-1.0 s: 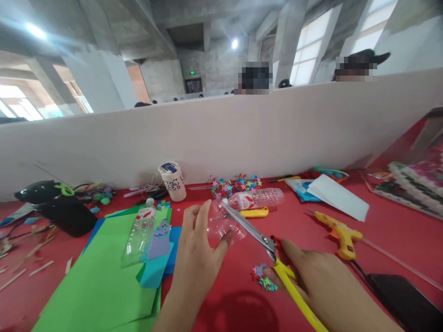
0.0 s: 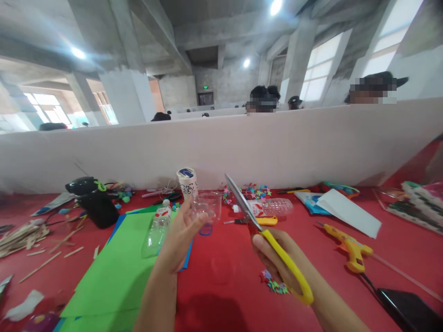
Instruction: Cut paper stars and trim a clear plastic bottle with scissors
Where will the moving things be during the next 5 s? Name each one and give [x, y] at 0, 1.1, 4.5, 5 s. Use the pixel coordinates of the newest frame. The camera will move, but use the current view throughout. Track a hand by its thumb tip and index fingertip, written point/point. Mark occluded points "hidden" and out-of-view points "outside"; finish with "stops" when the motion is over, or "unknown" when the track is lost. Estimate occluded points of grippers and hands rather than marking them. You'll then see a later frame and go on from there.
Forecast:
yellow-handled scissors: [264, 235] [302, 240] hidden hidden
cut clear plastic bottle top: [206, 211] [253, 249] [218, 282] [217, 284]
left hand: [207, 209]/[205, 196] [254, 263]/[253, 224] [233, 301]/[216, 259] [232, 309]/[219, 261]
right hand: [248, 230]/[262, 252] [280, 242]/[302, 266] unknown

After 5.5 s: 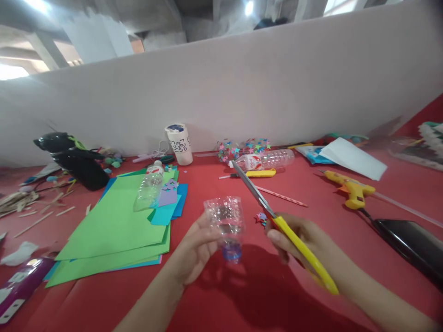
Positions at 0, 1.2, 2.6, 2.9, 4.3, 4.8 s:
yellow-handled scissors: [278, 222] [291, 206] [279, 226] [279, 223] hidden [280, 226]
cut clear plastic bottle top: [226, 227] [238, 229] [213, 208] [211, 213] [215, 212] [211, 215]
left hand: [224, 231]/[230, 213] [249, 259]/[240, 216] [220, 221]/[208, 196] [226, 225]/[210, 197] [223, 233]/[215, 196] [211, 237]/[212, 195]
right hand: [257, 228]/[280, 242] [269, 211]/[276, 226] [265, 228]/[285, 225] [269, 228]/[288, 224] unknown

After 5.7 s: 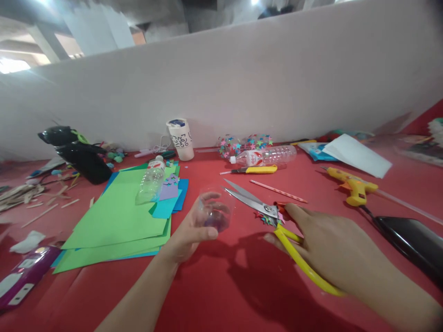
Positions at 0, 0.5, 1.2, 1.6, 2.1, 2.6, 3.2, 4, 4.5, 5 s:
yellow-handled scissors: [278, 224] [279, 214] [272, 213] [295, 198] [320, 172] [302, 169] [288, 168] [290, 166] [289, 167] [290, 171]
cut clear plastic bottle top: [215, 211] [213, 202] [189, 118] [192, 112] [215, 123] [226, 147] [225, 148] [222, 146] [218, 148] [220, 152]
left hand: [219, 232]/[219, 199] [209, 206]/[216, 194] [186, 104]/[200, 108] [176, 105]/[200, 96] [216, 117]/[217, 105] [243, 159]/[217, 128] [237, 163]/[221, 128] [238, 160]/[220, 125] [232, 165]/[221, 129] [231, 176]/[227, 136]
right hand: [272, 226]/[287, 226] [267, 217]/[284, 223] [265, 213]/[273, 219] [278, 199]/[287, 211] [292, 174]/[306, 188] unknown

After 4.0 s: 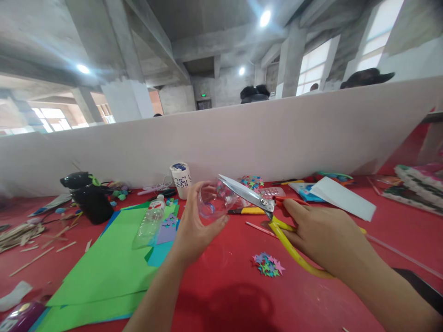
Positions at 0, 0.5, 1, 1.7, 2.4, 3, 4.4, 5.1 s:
yellow-handled scissors: [273, 217] [273, 217] [273, 222] [272, 226] [276, 223] [283, 221] [279, 221] [301, 211]
cut clear plastic bottle top: [214, 201] [211, 203] [212, 207] [206, 215] [197, 202] [200, 196] [197, 188] [188, 187]
left hand: [227, 213]/[212, 184] [222, 218]/[213, 187] [221, 228]/[218, 194] [216, 243]/[218, 201] [199, 211]/[203, 187] [205, 200]/[199, 184] [200, 193]/[202, 180] [194, 196]/[191, 180]
right hand: [276, 215]/[287, 216] [272, 217]/[286, 220] [274, 217]/[286, 218] [272, 221]/[283, 221] [272, 220]/[282, 221] [270, 223]/[293, 230] [267, 221]/[290, 230] [275, 208]/[291, 210]

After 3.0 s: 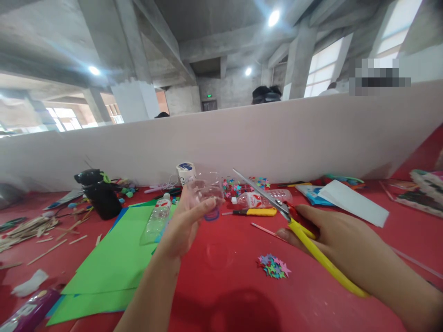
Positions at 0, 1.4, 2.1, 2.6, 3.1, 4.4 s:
yellow-handled scissors: [291, 222] [287, 222] [310, 213] [309, 192] [294, 192] [291, 193]
cut clear plastic bottle top: [209, 195] [207, 187] [199, 186] [214, 193] stops
left hand: [214, 199]/[208, 183] [211, 191]/[212, 179] [205, 193]/[201, 178] [222, 206]/[218, 186] [218, 208]/[219, 189] [222, 203]/[218, 189]
right hand: [278, 223]/[302, 231] [275, 221]/[298, 231] [284, 208]/[300, 211] [306, 200]/[315, 191] [292, 194]/[304, 189] [294, 197]/[314, 198]

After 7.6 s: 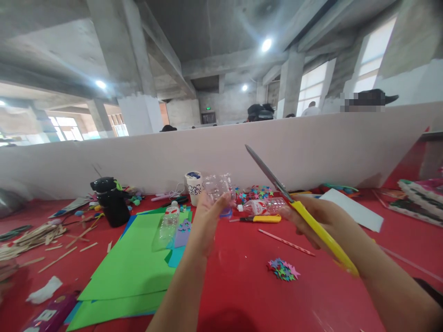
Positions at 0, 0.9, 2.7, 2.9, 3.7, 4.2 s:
yellow-handled scissors: [295, 205] [293, 212] hidden [288, 198] [271, 203] [274, 203]
left hand: [229, 191]/[223, 186] [237, 194]/[227, 186] [236, 200]/[217, 185] [234, 201]/[218, 184] [228, 198]/[204, 184] [229, 199]/[206, 184]
right hand: [270, 203]/[302, 221] [272, 214]/[299, 228] unknown

